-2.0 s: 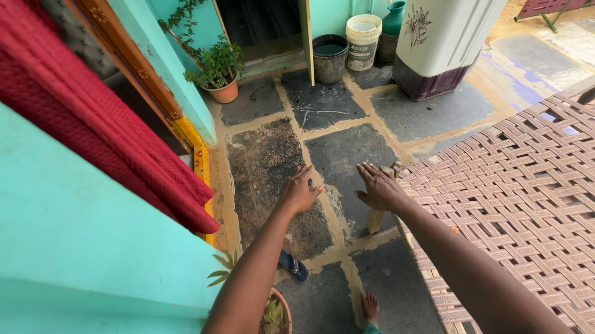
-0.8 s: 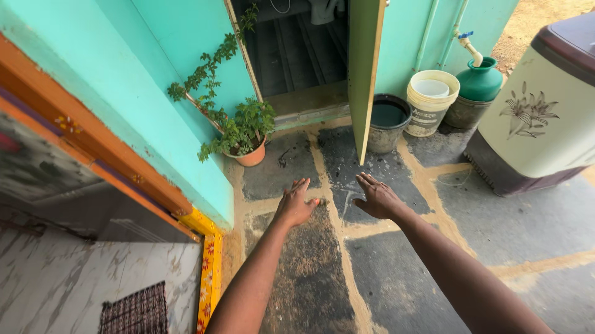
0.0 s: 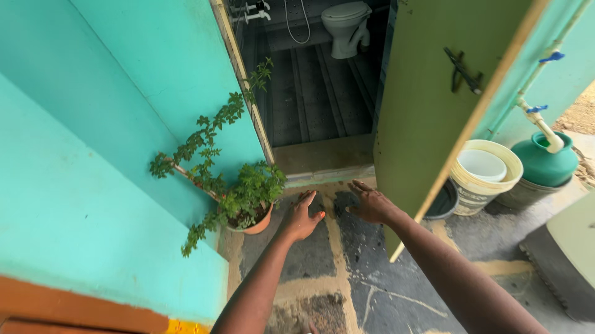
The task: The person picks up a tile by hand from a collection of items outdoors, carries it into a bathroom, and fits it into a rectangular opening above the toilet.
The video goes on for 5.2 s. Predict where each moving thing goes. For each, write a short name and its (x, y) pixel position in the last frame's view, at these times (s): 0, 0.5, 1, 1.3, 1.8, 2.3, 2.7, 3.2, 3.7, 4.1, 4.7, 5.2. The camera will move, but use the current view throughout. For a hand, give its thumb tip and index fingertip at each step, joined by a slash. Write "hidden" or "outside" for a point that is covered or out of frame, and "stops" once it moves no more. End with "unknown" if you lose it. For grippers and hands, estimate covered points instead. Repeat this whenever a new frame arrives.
left hand: (322, 213)/(312, 190) (290, 130)/(285, 115) (306, 93)/(302, 82) (309, 78)/(304, 69) (314, 52)/(310, 44) (313, 30)/(310, 23) (316, 24)/(314, 17) (323, 31)/(321, 25) (333, 12)/(332, 7) outside outside outside
right hand: (350, 210)/(352, 182) (323, 138)/(330, 122) (331, 99)/(338, 87) (325, 77)/(329, 66) (327, 54)/(332, 47) (328, 36)/(334, 28) (330, 31)/(336, 24) (334, 32)/(340, 24) (339, 16)/(345, 11) (349, 8)/(356, 2) outside outside

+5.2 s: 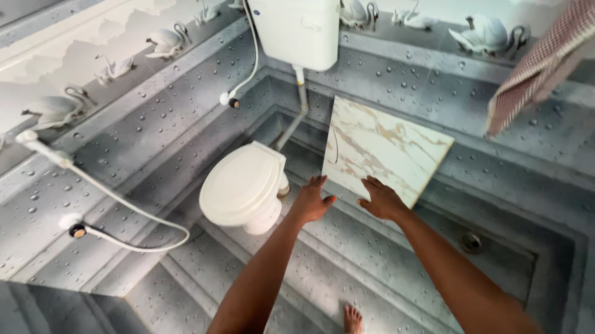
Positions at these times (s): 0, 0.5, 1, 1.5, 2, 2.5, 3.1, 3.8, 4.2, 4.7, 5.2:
left hand: (334, 197)/(324, 174) (338, 155)/(330, 138) (339, 127)/(339, 112) (369, 124)/(373, 111) (375, 119)/(377, 109) (359, 118)/(361, 112) (345, 119)/(338, 108) (347, 115)/(337, 112) (345, 117)/(341, 113) (346, 114)/(333, 108) (338, 121)/(325, 115)
right hand: (360, 204)/(366, 180) (353, 159)/(357, 140) (366, 142)/(379, 129) (399, 149)/(417, 136) (407, 157)/(422, 147) (402, 165)/(418, 162) (416, 168)/(433, 164) (460, 159)/(480, 165) (459, 155)/(474, 163) (457, 152)/(472, 159) (455, 168)/(468, 174)

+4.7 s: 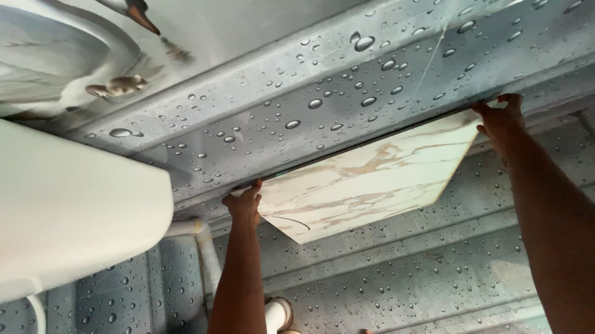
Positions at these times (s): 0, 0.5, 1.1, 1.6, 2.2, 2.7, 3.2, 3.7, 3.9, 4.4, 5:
large white marble-patterned tile: (365, 181) (368, 193) (381, 218) (394, 227) (384, 233) (384, 229) (403, 234) (462, 246) (482, 248) (580, 268) (590, 271)
left hand: (262, 185)/(231, 190) (264, 208)/(233, 212) (274, 248)/(247, 244) (281, 265)/(253, 262) (283, 275)/(255, 268) (267, 274)/(265, 266) (284, 291)/(283, 282) (359, 305)/(356, 291) (416, 302)/(414, 289) outside outside
right hand: (473, 107)/(500, 98) (486, 129)/(508, 121) (512, 172)/(522, 163) (524, 198)/(534, 183) (396, 245)/(400, 226) (396, 239)/(405, 227) (425, 242)/(425, 218) (524, 263)/(521, 250) (570, 269)/(561, 257) outside outside

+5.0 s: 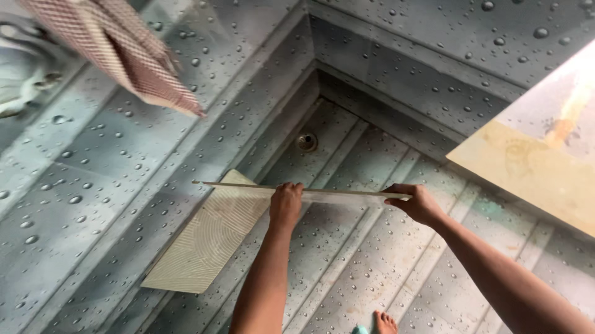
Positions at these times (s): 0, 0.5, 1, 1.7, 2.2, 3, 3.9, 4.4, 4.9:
large white marble-patterned tile: (311, 196) (336, 198) (335, 195) (348, 197) (344, 201) (412, 199) (556, 215) (565, 209) (516, 188)
left hand: (301, 196)/(301, 186) (340, 192)/(337, 196) (341, 191)/(341, 193) (237, 183)/(205, 163) (242, 189)/(243, 184) (334, 192)/(331, 190) outside outside (466, 207)/(481, 184)
right hand: (388, 203)/(385, 192) (422, 212)/(417, 204) (422, 209)/(434, 172) (367, 195)/(371, 193) (366, 206)/(367, 202) (450, 198)/(469, 179) (505, 213)/(563, 200) (498, 204)/(555, 202) (522, 190)/(581, 185)

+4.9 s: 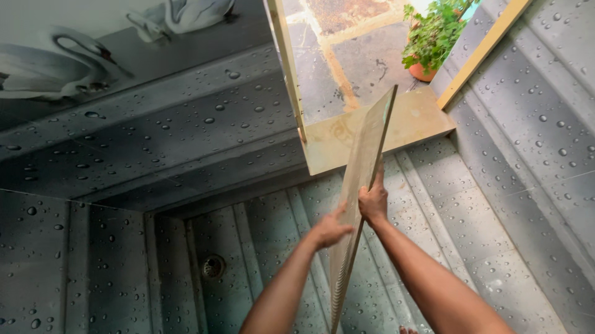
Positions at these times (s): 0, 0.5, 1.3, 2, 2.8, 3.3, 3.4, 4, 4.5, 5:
large white marble-patterned tile: (361, 190) (351, 183) (351, 173) (350, 176) (350, 175) (366, 151) (368, 143) (385, 88) (384, 58) (381, 42)
left hand: (352, 231)/(344, 201) (359, 236)/(344, 200) (353, 218)/(343, 186) (352, 236)/(332, 211) (336, 293)/(330, 257) (362, 253)/(355, 223) (368, 247)/(359, 216) (399, 98)/(396, 102) (418, 0)/(400, 22) (404, 111)/(374, 87)
right hand: (365, 188)/(384, 158) (356, 176)/(370, 143) (351, 162)/(367, 130) (351, 176)/(366, 149) (346, 171)/(361, 143) (367, 128)/(378, 113) (378, 130)/(379, 122) (370, 165)/(381, 129) (392, 85)/(396, 77) (390, 44)/(396, 49)

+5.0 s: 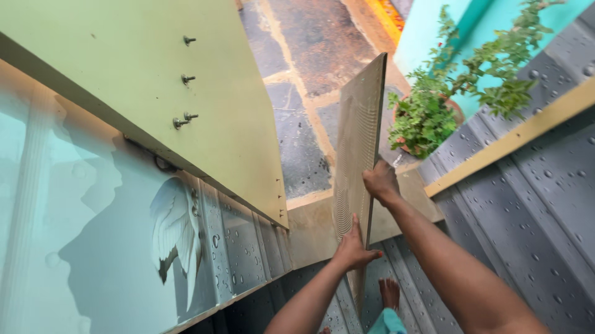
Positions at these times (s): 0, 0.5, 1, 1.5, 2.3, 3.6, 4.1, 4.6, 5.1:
large white marble-patterned tile: (358, 167) (355, 129) (342, 146) (340, 134) (335, 131) (341, 125) (338, 101) (326, 86) (321, 68)
left hand: (383, 255)/(351, 215) (358, 197)/(348, 183) (348, 168)/(344, 175) (358, 177)/(340, 157) (333, 138)/(330, 132) (350, 193)/(332, 168) (344, 145)/(337, 145) (336, 106)/(331, 110) (330, 80)/(326, 87)
right hand: (368, 170)/(374, 172) (355, 155)/(363, 126) (339, 146)/(338, 131) (343, 131)/(342, 111) (329, 194)/(337, 158) (342, 131)/(344, 115) (338, 94)/(340, 79) (334, 137)/(340, 122) (329, 115)/(333, 101)

